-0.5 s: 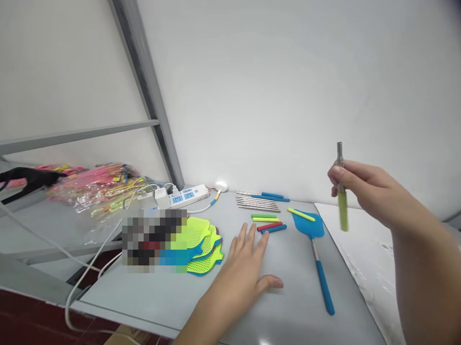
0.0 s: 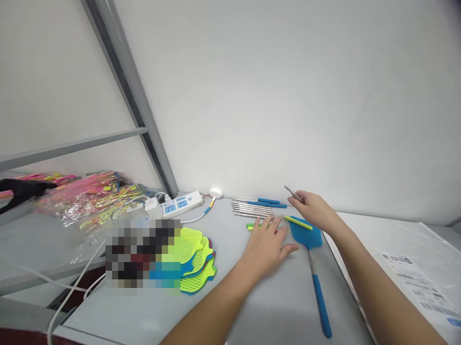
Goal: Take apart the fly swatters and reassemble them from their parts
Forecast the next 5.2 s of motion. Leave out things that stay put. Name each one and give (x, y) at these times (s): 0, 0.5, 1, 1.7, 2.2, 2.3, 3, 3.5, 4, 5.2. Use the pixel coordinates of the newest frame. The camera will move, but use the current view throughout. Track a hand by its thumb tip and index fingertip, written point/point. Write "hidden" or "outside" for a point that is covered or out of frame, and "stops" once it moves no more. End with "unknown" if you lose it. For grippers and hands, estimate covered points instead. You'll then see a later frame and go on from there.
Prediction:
telescopic metal rod with lime grip: (300, 199) (288, 219) (284, 214) (273, 227) (296, 211) (309, 227) (304, 232) (306, 227) (301, 224) (285, 225)
blue handle grip: (269, 200) (269, 200) (269, 200) (269, 200) (269, 200) (269, 200) (274, 203) (270, 209) (260, 226) (238, 275)
blue handle grip: (271, 205) (271, 205) (271, 205) (271, 205) (271, 205) (271, 205) (271, 205) (272, 213) (251, 223) (226, 268)
left hand: (298, 245)/(289, 229) (282, 231)/(276, 222) (250, 207)/(251, 213) (260, 229)/(256, 232) (254, 206)/(253, 200) (259, 204)/(257, 197) (267, 206)/(266, 203) (265, 210)/(263, 209) (256, 226)/(251, 227) (237, 202)/(236, 199)
right hand: (290, 199)/(295, 209) (289, 223)/(290, 224) (274, 215)/(282, 225) (270, 226)/(281, 239) (288, 213)/(288, 209) (289, 213)/(289, 207) (283, 210)/(281, 207) (283, 212)/(283, 217) (278, 213)/(279, 216) (265, 208)/(266, 208)

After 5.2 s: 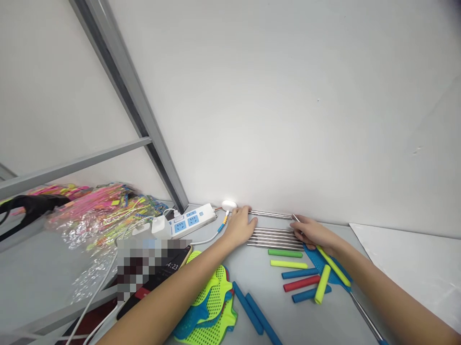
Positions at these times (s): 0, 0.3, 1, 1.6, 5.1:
telescopic metal rod with lime grip: (319, 249) (325, 254) (352, 291) (342, 295) hidden
lime mesh swatter head: (195, 257) (195, 257) (195, 257) (195, 257) (298, 297)
blue handle grip: (263, 319) (263, 319) (263, 319) (285, 331) (287, 323)
lime handle grip: (323, 284) (323, 284) (323, 284) outside hidden
pair of bare metal rods: (271, 215) (272, 218) (275, 252) (275, 252) hidden
left hand: (255, 217)/(253, 212) (253, 225)/(251, 216) (253, 265)/(252, 245) outside/(289, 322) (317, 344)/(324, 328)
right hand: (290, 225)/(291, 225) (293, 230)/(298, 235) (302, 263)/(305, 263) (323, 296)/(351, 318) unknown

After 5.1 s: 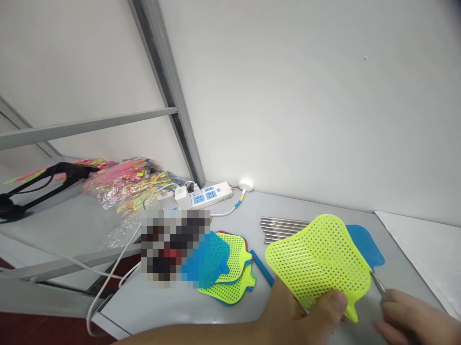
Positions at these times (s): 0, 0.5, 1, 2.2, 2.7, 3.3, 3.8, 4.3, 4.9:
telescopic metal rod with lime grip: hidden hidden (335, 289) (328, 286) (329, 282) (344, 287) (339, 284) (344, 284) (348, 302)
lime mesh swatter head: (319, 264) (317, 268) hidden (272, 220) (275, 219) (277, 220) (289, 215) (284, 226) (289, 219)
left hand: (349, 293)/(353, 285) (322, 296)/(334, 314) unknown

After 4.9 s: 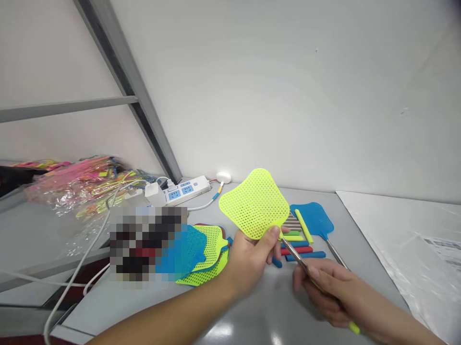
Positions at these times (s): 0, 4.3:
telescopic metal rod with lime grip: (306, 268) (250, 210)
lime mesh swatter head: (255, 204) (206, 182)
left hand: (277, 226)/(288, 232) (231, 189)/(249, 194)

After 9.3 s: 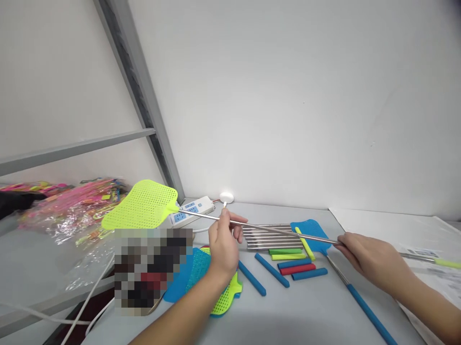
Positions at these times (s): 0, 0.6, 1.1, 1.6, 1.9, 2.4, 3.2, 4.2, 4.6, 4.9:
telescopic metal rod with lime grip: (310, 237) (307, 241) (270, 231) (271, 226) (279, 238) (290, 233) (308, 244) (315, 235) (327, 258) (331, 257)
lime mesh swatter head: (143, 207) (140, 217) (135, 198) (130, 179) (131, 206) (155, 201) (197, 227) (224, 210) (257, 237) (259, 237)
left hand: (226, 210)/(246, 223) (260, 225)/(269, 241) unknown
right hand: (335, 247)/(341, 249) (352, 245)/(356, 244) (349, 245)/(347, 249) (347, 248)/(354, 257) (349, 250)/(355, 257) (352, 248)/(362, 258) (345, 254)/(350, 262) (352, 250)/(349, 248) (347, 266)/(342, 264) (347, 267)/(338, 258)

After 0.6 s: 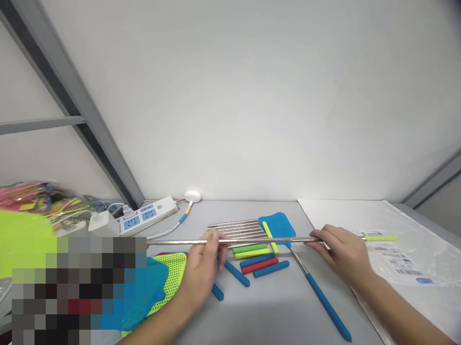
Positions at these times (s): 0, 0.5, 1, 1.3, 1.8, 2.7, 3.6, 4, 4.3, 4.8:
telescopic metal rod with lime grip: (267, 241) (234, 232) (231, 228) (240, 239) (251, 234) (267, 244) (274, 233) (285, 257) (287, 256) (304, 229)
lime mesh swatter head: (22, 240) (10, 214) outside (14, 225) (66, 214) (135, 240) (169, 216) (209, 243) (209, 244) (263, 190)
right hand: (311, 239)/(315, 237) (309, 240)/(307, 243) (308, 242)/(315, 250) (309, 243)/(315, 250) (313, 241)/(322, 249) (306, 248)/(312, 255) (312, 244)/(310, 242) (305, 261)/(303, 259) (304, 263)/(298, 254) (314, 246)/(314, 238)

